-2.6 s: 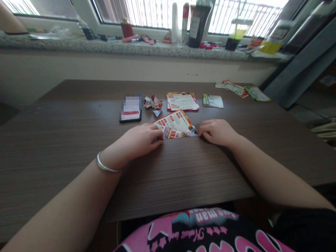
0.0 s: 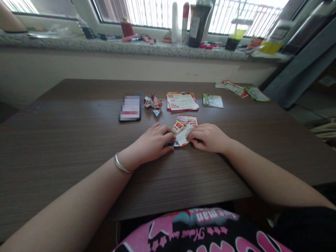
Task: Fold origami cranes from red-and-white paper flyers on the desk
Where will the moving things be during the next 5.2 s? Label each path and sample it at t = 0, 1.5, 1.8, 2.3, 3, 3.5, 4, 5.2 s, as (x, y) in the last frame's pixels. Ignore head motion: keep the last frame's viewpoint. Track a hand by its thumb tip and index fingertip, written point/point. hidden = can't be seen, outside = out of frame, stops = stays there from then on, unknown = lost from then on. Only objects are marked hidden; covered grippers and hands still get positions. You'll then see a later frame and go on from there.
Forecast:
red-and-white square paper flyer: (183, 131) (193, 131) (192, 130) (196, 126) (196, 126) (193, 126) (193, 128) (184, 123)
left hand: (172, 148)/(175, 140) (174, 151)/(182, 139) (175, 151)/(181, 139) (177, 150)/(183, 139) (178, 150)/(183, 140) (177, 146)/(179, 140) (173, 144)/(176, 143) (174, 148)/(175, 141)
right hand: (192, 141)/(190, 143) (195, 131)/(198, 132) (196, 130)/(199, 131) (186, 135)/(189, 135) (186, 134)/(189, 135) (183, 133)/(187, 133) (185, 134)/(189, 135) (185, 138)/(180, 138)

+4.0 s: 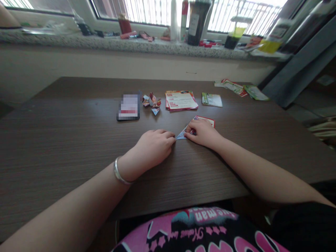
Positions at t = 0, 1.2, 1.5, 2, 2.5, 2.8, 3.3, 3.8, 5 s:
red-and-white square paper flyer: (193, 127) (184, 122) stops
right hand: (184, 134)/(188, 134) (185, 138)/(180, 138) (186, 139)/(179, 138) (186, 138)/(180, 137) (185, 138)/(179, 138) (193, 133)/(187, 135) (201, 130)/(197, 131) (204, 128)/(200, 130) (188, 137)/(182, 134)

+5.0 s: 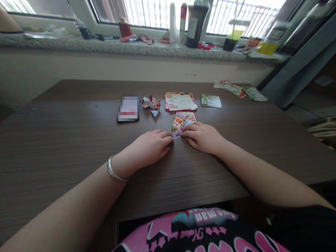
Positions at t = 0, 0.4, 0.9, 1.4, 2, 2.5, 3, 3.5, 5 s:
red-and-white square paper flyer: (182, 124) (182, 124) (179, 127) (174, 137) (175, 137) (176, 137) (178, 139) (176, 142) (174, 139)
left hand: (171, 146)/(174, 143) (167, 147)/(170, 147) (169, 143)/(172, 138) (171, 146)/(169, 128) (173, 149)/(170, 128) (173, 149)/(171, 129) (173, 149)/(171, 129) (172, 144)/(171, 126) (171, 150)/(175, 137)
right hand: (187, 138)/(181, 135) (187, 138)/(181, 136) (187, 141)/(179, 139) (186, 147)/(178, 149) (183, 140)/(178, 121) (190, 126)/(187, 124) (189, 135)/(189, 136) (187, 141)/(177, 138) (186, 140)/(177, 138)

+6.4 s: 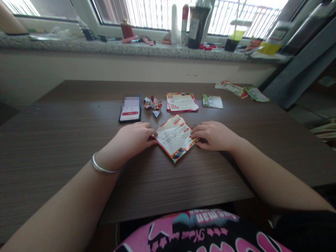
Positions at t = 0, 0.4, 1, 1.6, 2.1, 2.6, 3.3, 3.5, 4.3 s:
red-and-white square paper flyer: (175, 137) (176, 135) (177, 131) stops
left hand: (157, 141)/(156, 138) (157, 138)/(157, 137) (158, 138)/(157, 139) (156, 137)/(153, 141) (162, 135)/(157, 137) (165, 134)/(154, 138) (169, 134)/(156, 131) (168, 134)/(156, 131) (156, 136)/(158, 128)
right hand: (197, 143)/(191, 140) (196, 138)/(192, 138) (199, 135)/(193, 137) (198, 134)/(196, 136) (194, 133)/(196, 134) (191, 130)/(192, 132) (180, 133)/(188, 124) (183, 133)/(188, 124) (194, 135)/(190, 129)

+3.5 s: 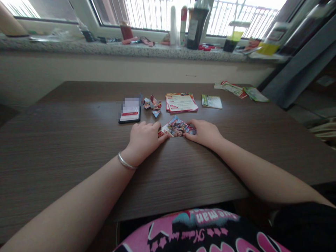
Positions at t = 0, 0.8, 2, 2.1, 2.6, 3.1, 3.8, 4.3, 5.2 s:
left hand: (170, 135)/(158, 132) (158, 136)/(160, 129) (162, 133)/(163, 133) (162, 134)/(164, 133) (168, 143)/(171, 142) (170, 148)/(168, 148) (171, 147)/(173, 144) (172, 150)/(170, 144) (178, 147)/(174, 146)
right hand: (184, 134)/(188, 125) (194, 135)/(190, 129) (195, 131)/(193, 130) (195, 132)/(192, 131) (191, 139)/(188, 139) (188, 143)/(186, 141) (189, 142)/(187, 143) (187, 141)/(186, 141) (184, 141)/(185, 142)

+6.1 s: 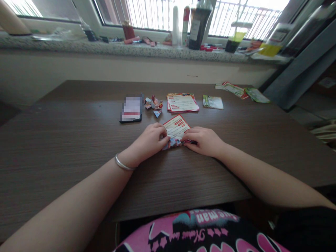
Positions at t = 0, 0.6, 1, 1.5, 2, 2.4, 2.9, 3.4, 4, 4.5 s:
left hand: (170, 137)/(167, 139) (165, 134)/(164, 136) (165, 134)/(163, 137) (167, 137)/(168, 139) (170, 145)/(169, 138) (171, 148)/(173, 135) (173, 147)/(174, 134) (174, 148)/(177, 136) stops
right hand: (185, 145)/(182, 142) (184, 142)/(180, 140) (184, 141)/(179, 139) (185, 141)/(180, 138) (185, 139)/(180, 136) (184, 139)/(179, 135) (185, 139)/(183, 138) (188, 138)/(185, 138) (189, 140)/(188, 142) (194, 140)/(194, 142)

